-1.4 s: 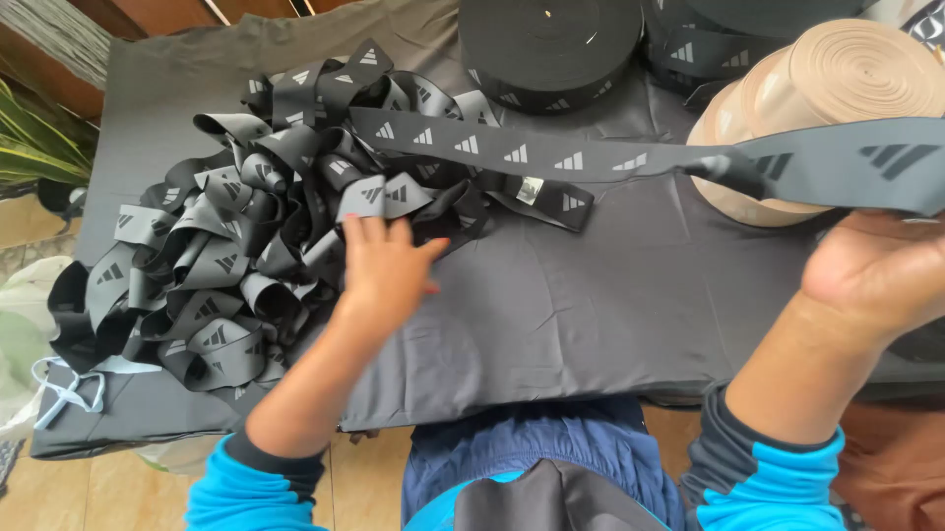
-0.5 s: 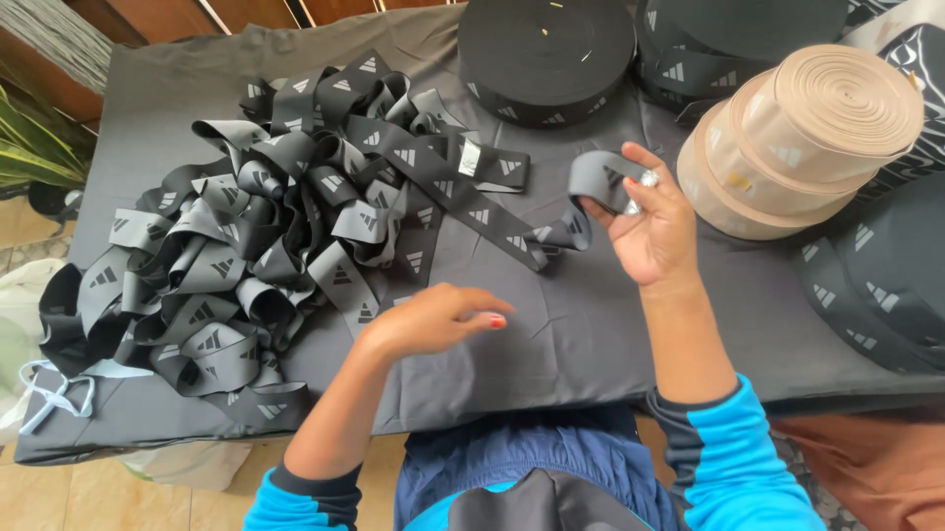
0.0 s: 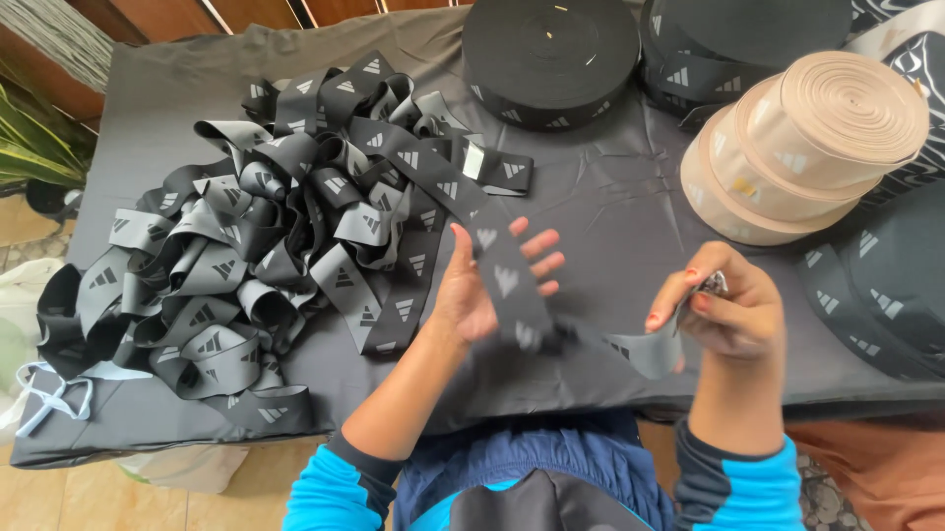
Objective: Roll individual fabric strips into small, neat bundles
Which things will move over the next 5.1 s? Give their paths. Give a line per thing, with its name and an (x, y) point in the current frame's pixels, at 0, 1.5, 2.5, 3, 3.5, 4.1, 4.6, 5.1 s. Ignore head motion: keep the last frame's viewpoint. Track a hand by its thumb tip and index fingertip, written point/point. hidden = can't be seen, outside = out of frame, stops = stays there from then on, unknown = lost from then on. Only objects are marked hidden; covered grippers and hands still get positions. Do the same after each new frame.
black and gray logo-printed fabric strip: (543, 333) (548, 207) (549, 223) (533, 219) (514, 242) (527, 239) (517, 246) (522, 247)
left hand: (450, 224)/(521, 220) (535, 241)/(556, 235) (483, 255)/(534, 238) (515, 245)/(530, 238) (488, 223)/(502, 220) (519, 234)/(509, 195) (513, 232)/(513, 232) (513, 236)/(519, 240)
right hand: (699, 302)/(693, 279) (565, 186)/(573, 164) (546, 200)/(561, 178) (564, 187)/(571, 182) (521, 226)/(528, 184) (520, 227)/(518, 204) (517, 231)/(517, 210) (523, 225)/(523, 219)

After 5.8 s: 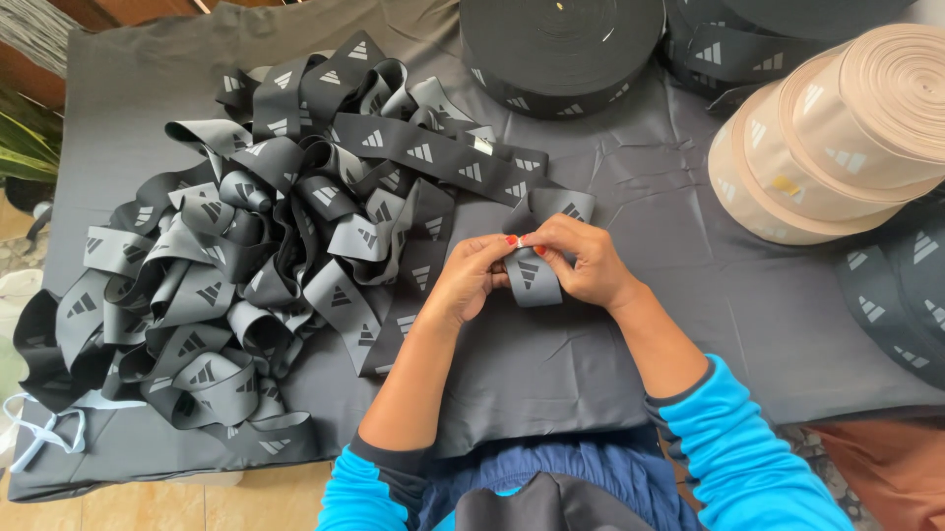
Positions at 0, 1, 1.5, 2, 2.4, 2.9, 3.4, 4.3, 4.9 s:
left hand: (516, 238)/(526, 249) (524, 244)/(519, 226) (517, 241)/(518, 233) (513, 245)/(515, 232) (519, 250)/(518, 237) (514, 246)/(504, 209) (521, 246)/(522, 224) (517, 239)/(519, 246) (526, 241)/(529, 245)
right hand: (537, 241)/(525, 242) (532, 234)/(532, 231) (531, 237)/(528, 226) (530, 244)/(530, 237) (532, 246)/(527, 245) (533, 239)/(532, 203) (533, 240)/(537, 209) (531, 240)/(536, 226) (531, 241)/(532, 227)

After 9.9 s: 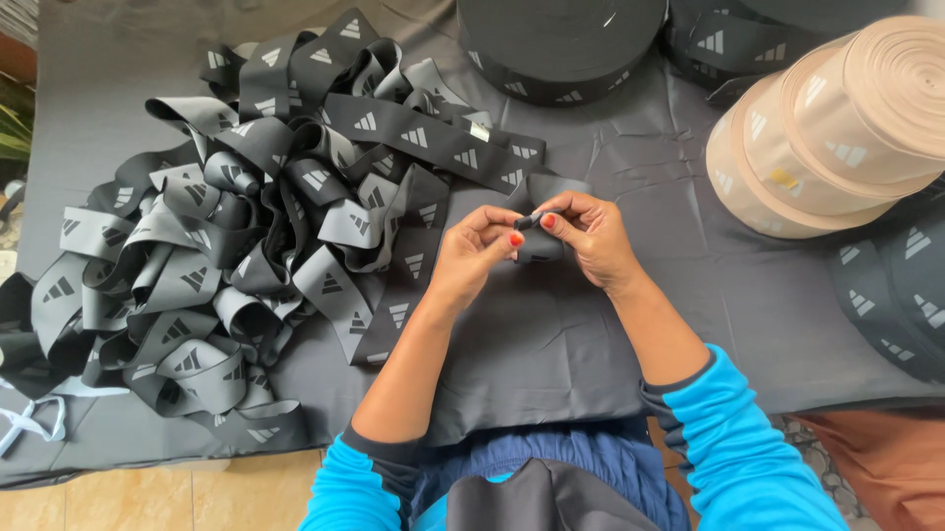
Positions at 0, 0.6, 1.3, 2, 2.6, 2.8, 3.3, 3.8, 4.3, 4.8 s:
right hand: (537, 215)/(536, 208) (528, 217)/(530, 205) (549, 207)/(523, 211) (524, 233)/(525, 217) (526, 226)/(525, 208) (523, 226)/(521, 212) (525, 225)/(525, 208) (525, 235)/(527, 224) (527, 230)/(524, 213) (527, 226)/(529, 214)

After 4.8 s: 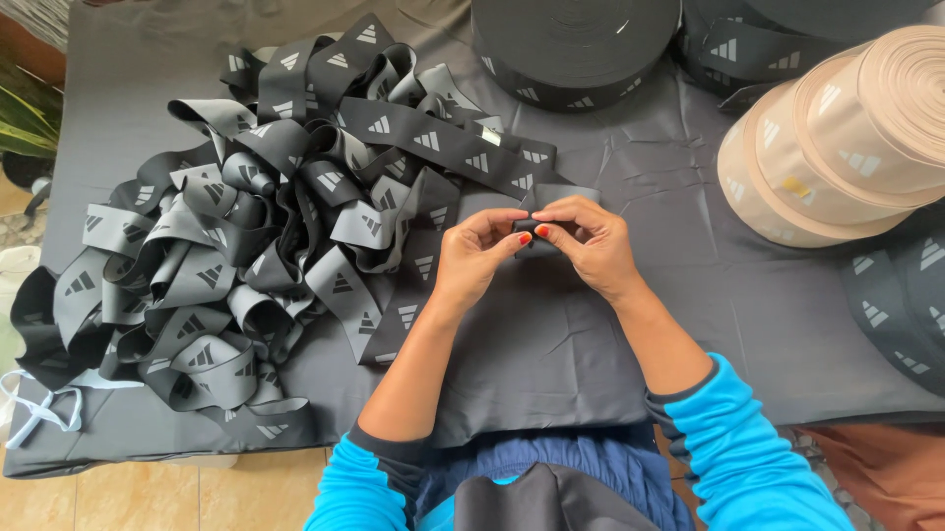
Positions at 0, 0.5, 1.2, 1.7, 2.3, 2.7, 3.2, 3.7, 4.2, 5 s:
black and gray logo-printed fabric strip: (532, 227) (535, 228) (562, 201) (535, 221) (536, 223) (528, 221) (528, 229) (527, 222) stops
left hand: (529, 238)/(523, 216) (529, 241)/(524, 223) (542, 242)/(543, 234) (526, 238)/(526, 222) (538, 240)/(531, 223) (535, 245)/(531, 230) (536, 243)/(531, 228) (534, 245)/(531, 233) (528, 235)/(529, 227) (528, 233)/(509, 211)
right hand: (536, 230)/(538, 219) (536, 226)/(536, 213) (566, 206)/(570, 185) (528, 246)/(539, 227) (553, 243)/(545, 238) (562, 226)/(511, 207) (588, 223)/(558, 199) (544, 232)/(506, 210) (534, 245)/(529, 230) (530, 231)/(526, 227)

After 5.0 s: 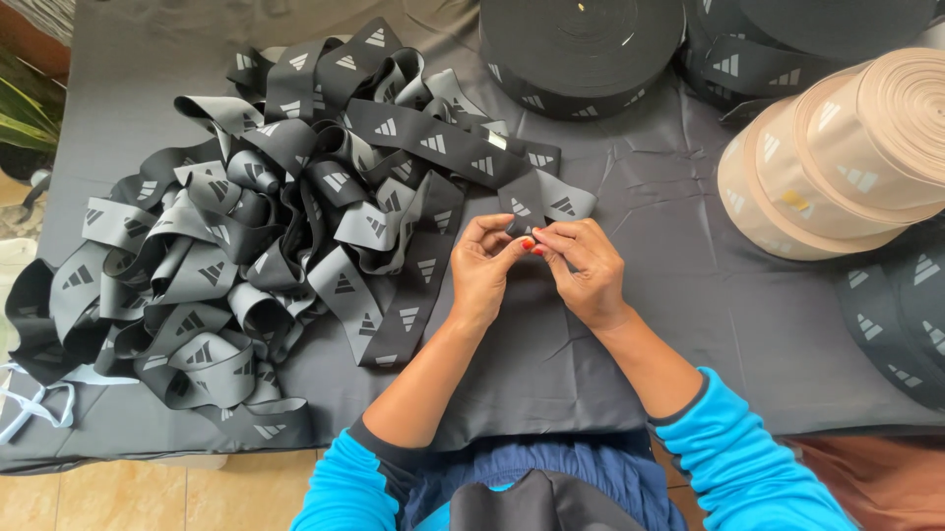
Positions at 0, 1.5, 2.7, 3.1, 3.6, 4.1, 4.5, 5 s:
left hand: (532, 239)/(514, 217) (532, 239)/(523, 227) (534, 236)/(526, 227) (529, 241)/(524, 234) (533, 240)/(529, 226) (531, 240)/(529, 234) stops
right hand: (536, 238)/(533, 233) (539, 239)/(534, 233) (545, 236)/(551, 230) (543, 236)/(543, 232) (538, 245)/(543, 232) (534, 247)/(547, 226) (534, 248)/(547, 227) (540, 246)/(552, 233)

